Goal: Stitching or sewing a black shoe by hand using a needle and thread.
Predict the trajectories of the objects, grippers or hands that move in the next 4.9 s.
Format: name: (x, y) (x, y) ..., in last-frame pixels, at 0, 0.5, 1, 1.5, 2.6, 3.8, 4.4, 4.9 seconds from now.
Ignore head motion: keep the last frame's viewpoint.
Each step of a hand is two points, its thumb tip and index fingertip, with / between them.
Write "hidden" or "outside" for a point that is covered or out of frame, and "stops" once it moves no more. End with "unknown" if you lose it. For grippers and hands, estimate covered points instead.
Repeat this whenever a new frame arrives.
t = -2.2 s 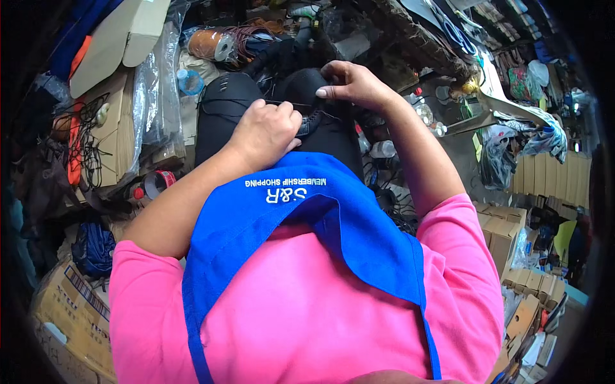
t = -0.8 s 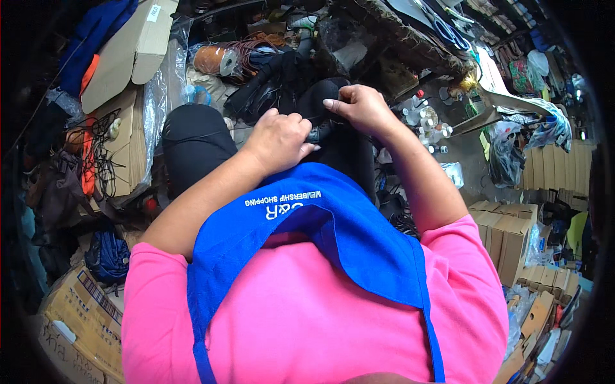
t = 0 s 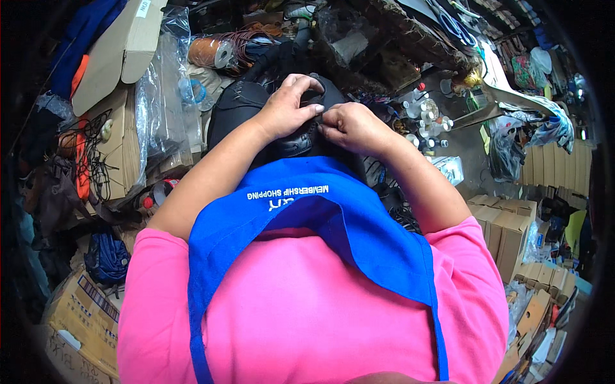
metal sewing needle: hidden (323, 116) (324, 116) (322, 117) (309, 114) (318, 115) (325, 120) (317, 119)
metal sewing needle: hidden hidden hidden hidden (281, 116) (305, 117) stops
left hand: (317, 108)/(317, 90) (304, 110)/(318, 93) (299, 115)/(316, 94) (302, 115)/(318, 96) (258, 119)/(270, 109) (285, 119)/(296, 113) (289, 122)/(298, 115) (305, 119)/(306, 115)
right hand: (326, 133)/(334, 131) (347, 129)/(333, 114) (342, 126)/(333, 114) (335, 122)/(325, 115) (336, 136)/(318, 120) (345, 121)/(323, 114) (335, 127)/(325, 116) (322, 120)/(322, 115)

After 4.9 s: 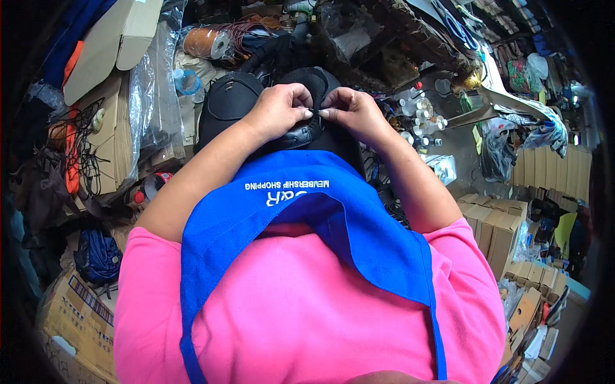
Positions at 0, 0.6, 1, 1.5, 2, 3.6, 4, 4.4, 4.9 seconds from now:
metal sewing needle: (319, 113) (324, 112) (330, 112) (338, 113) hidden hidden hidden hidden hidden
black thread: (322, 120) (319, 118) (326, 124) (335, 131) hidden (302, 109) (314, 108) (315, 115) (307, 114)
left hand: (306, 113)/(307, 108) (297, 107)/(295, 101) (288, 107)/(289, 106) (300, 109)/(302, 105) (298, 111)/(301, 107) (265, 116)/(263, 114) unknown
right hand: (323, 114)/(323, 109) (329, 115)/(335, 117) (339, 117)/(347, 117) (367, 125)/(369, 127) (334, 116)/(333, 113) (342, 105)/(339, 104) (466, 173)/(469, 168) (337, 131)/(337, 126) (399, 121)/(394, 115)

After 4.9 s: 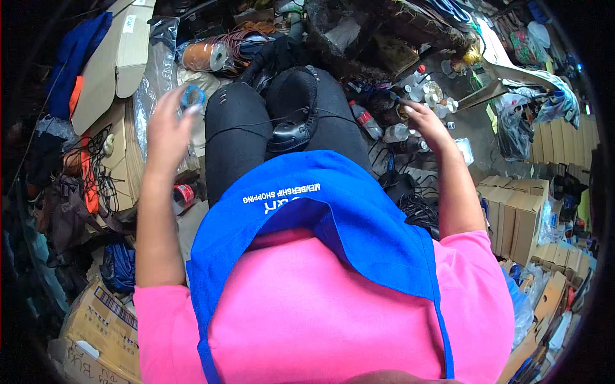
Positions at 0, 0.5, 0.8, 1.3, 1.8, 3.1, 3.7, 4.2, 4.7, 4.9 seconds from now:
metal sewing needle: hidden (320, 104) (316, 107) (306, 106) (292, 112) (316, 107) (316, 107) (321, 123) stops
black thread: (303, 113) (323, 113) (319, 111) hidden hidden (280, 112) (269, 107) (277, 112) (210, 148) (210, 148)
left hand: (200, 111)/(194, 89) (306, 105)/(305, 98) (305, 106)/(308, 98) (297, 111)/(309, 103) (291, 104)/(301, 79) (223, 133)/(220, 136) (193, 77)/(197, 102) (179, 100)/(185, 119) (293, 154)/(290, 124) (287, 148)/(288, 124)
right hand: (401, 106)/(395, 101) (331, 105)/(330, 98) (325, 109)/(323, 102) (329, 113)/(320, 110) (318, 107)/(311, 104) (329, 114)/(335, 105) (370, 73)/(371, 99) (390, 101)/(386, 111) (312, 95)/(299, 68) (310, 93)/(313, 84)

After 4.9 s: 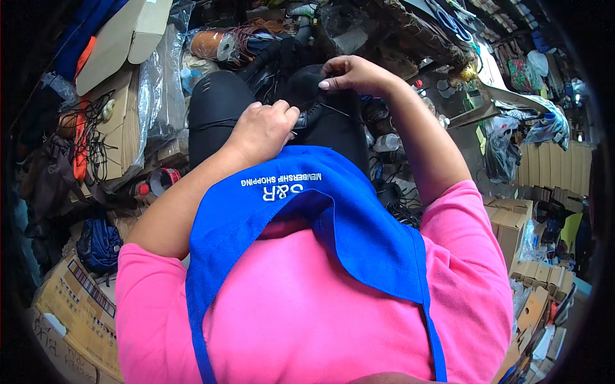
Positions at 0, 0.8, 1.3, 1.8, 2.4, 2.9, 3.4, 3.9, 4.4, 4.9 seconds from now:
metal sewing needle: (334, 109) (334, 109) hidden hidden (331, 98) (330, 99) (326, 100) (324, 100) (331, 103) (324, 103)
left hand: (287, 137)/(292, 114) (279, 137)/(283, 126) (301, 141)/(293, 125) (313, 143)/(299, 126) (324, 101)/(321, 84) (316, 95)/(320, 85) (313, 97)/(324, 92) (312, 100)/(326, 92) (314, 102)/(329, 93) (307, 91)/(320, 78)
right hand: (317, 88)/(320, 82) (314, 100)/(321, 94) (322, 96)/(337, 88) (323, 94)/(333, 90) (344, 115)/(341, 113) (349, 114)/(339, 104) (348, 112)/(335, 101) (340, 109)/(330, 101) (345, 111)/(332, 107) (334, 111)/(329, 102)

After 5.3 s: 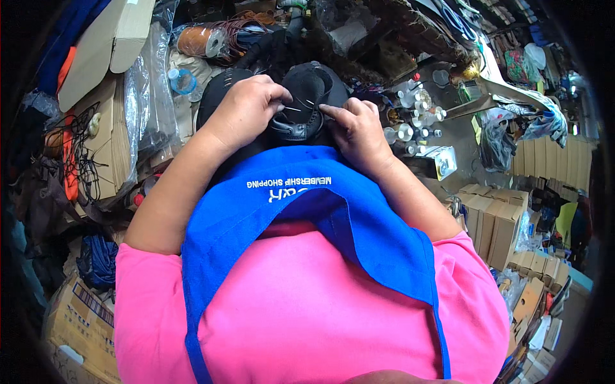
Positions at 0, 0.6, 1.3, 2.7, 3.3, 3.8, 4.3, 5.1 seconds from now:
metal sewing needle: (312, 104) (313, 104) (321, 105) (317, 106) (341, 107) (341, 107) (341, 107) (330, 107)
metal sewing needle: (291, 108) (300, 92) (309, 105) hidden (309, 108) hidden hidden hidden
black thread: hidden hidden (328, 120) hidden (335, 130) (365, 93) (368, 102) (330, 116)
left hand: (279, 105)/(288, 96) (286, 97)/(292, 92) (293, 106)/(301, 102) (306, 109)/(303, 102) (301, 108)/(301, 104) (302, 110)/(305, 105) (319, 109)/(305, 107) (304, 109)/(304, 105)
right hand: (333, 125)/(323, 109) (334, 127)/(323, 110) (341, 109)/(325, 104) (320, 108)/(326, 107) (348, 135)/(351, 130) (377, 93)/(377, 93) (392, 97)/(390, 101) (351, 108)/(350, 104)

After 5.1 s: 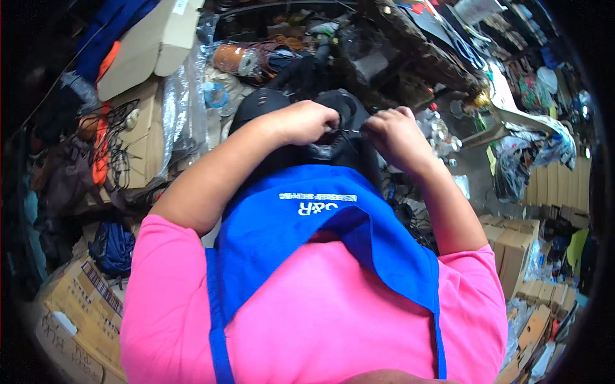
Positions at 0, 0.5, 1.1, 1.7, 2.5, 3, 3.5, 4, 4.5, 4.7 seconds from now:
black shoe: (332, 127) (323, 132) (323, 132) (323, 132) (323, 132) (323, 132) (325, 137) (319, 136) stops
metal sewing needle: (354, 132) hidden hidden hidden hidden hidden (359, 128) (343, 137) stops
black thread: (354, 137) (310, 126) (331, 132) (336, 133) (332, 137) (312, 130) (356, 136) hidden hidden hidden
left hand: (330, 131)/(330, 128) (247, 117)/(255, 114) (279, 113)/(275, 115) (113, 102)/(109, 82) (302, 133)/(296, 127) (146, 129)/(141, 131) (332, 130)/(345, 109) (334, 133)/(337, 120) (324, 139)/(340, 133) (321, 140)/(338, 134)
right hand: (373, 133)/(372, 129) (392, 141)/(390, 139) (372, 129)/(366, 132) (440, 181)/(444, 169) (357, 141)/(359, 143) (411, 143)/(414, 151) (374, 135)/(371, 128) (354, 139)/(349, 132) (355, 151)/(347, 142) (356, 149)/(347, 143)

